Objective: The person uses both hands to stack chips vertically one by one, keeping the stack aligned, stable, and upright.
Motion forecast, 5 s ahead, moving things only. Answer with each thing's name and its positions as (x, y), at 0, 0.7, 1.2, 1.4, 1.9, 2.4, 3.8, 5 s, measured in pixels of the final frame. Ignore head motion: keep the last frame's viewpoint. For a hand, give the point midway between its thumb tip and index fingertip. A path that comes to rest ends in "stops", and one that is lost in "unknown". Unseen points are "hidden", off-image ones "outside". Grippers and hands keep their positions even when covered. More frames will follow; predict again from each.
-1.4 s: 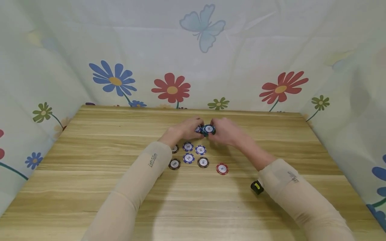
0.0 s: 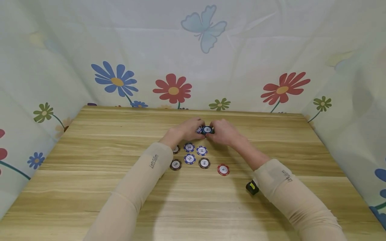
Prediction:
red poker chip: (223, 170) (223, 170) (223, 170) (223, 170) (223, 170) (223, 170) (222, 170) (223, 160)
left hand: (208, 132) (208, 132) (206, 131) (201, 128) (180, 130) (177, 133) stops
right hand: (212, 133) (211, 131) (218, 139) (220, 145) (226, 155) (227, 161) (226, 169) (226, 161)

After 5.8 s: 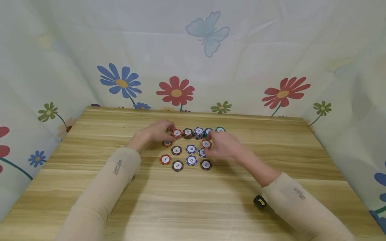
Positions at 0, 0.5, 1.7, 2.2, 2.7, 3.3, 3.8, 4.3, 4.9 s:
red poker chip: (206, 144) (195, 136) (177, 133) stops
right hand: (210, 145) (198, 139) (183, 136) (184, 136) (183, 135) (190, 140) (202, 150) (212, 160) (214, 162)

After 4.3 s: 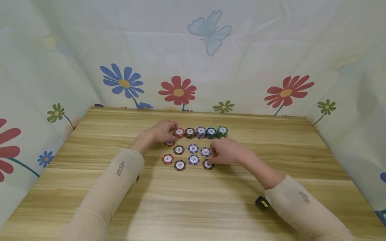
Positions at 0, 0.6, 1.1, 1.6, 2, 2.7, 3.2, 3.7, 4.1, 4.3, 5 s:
dark brown poker chip: (208, 164) (211, 163) (211, 162) (211, 164) (210, 164) (207, 145) (199, 134) (192, 132) stops
left hand: (182, 135) (187, 134) (190, 134) stops
right hand: (214, 160) (216, 161) (215, 163) (217, 164) (217, 164) (212, 147) (205, 137) (198, 135) stops

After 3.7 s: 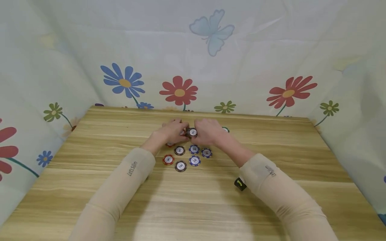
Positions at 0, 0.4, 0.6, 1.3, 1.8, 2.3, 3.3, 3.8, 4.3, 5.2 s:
left hand: (192, 135) (193, 134) (192, 134) (192, 134) (193, 133) (192, 133) (203, 151) (210, 155) (210, 155) (207, 157)
right hand: (199, 135) (198, 135) (196, 135) (197, 134) (200, 129) (209, 133) stops

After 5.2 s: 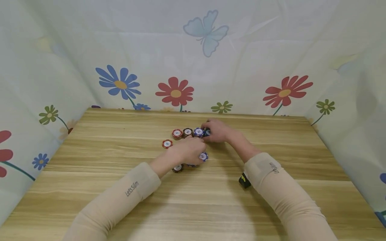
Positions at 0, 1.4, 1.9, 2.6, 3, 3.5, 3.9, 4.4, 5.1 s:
blue and white poker chip: (203, 157) (196, 131) (196, 131) stops
left hand: (203, 158) (199, 132) (200, 130) (200, 133) (201, 133) (197, 143) (196, 160) (195, 162) (196, 157)

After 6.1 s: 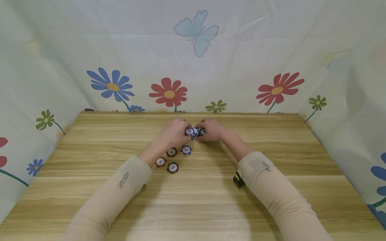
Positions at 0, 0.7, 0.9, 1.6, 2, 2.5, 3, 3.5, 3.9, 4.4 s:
left hand: (193, 133) (195, 132) (194, 133) (195, 132) (196, 133) (196, 133) (191, 146) (190, 151) stops

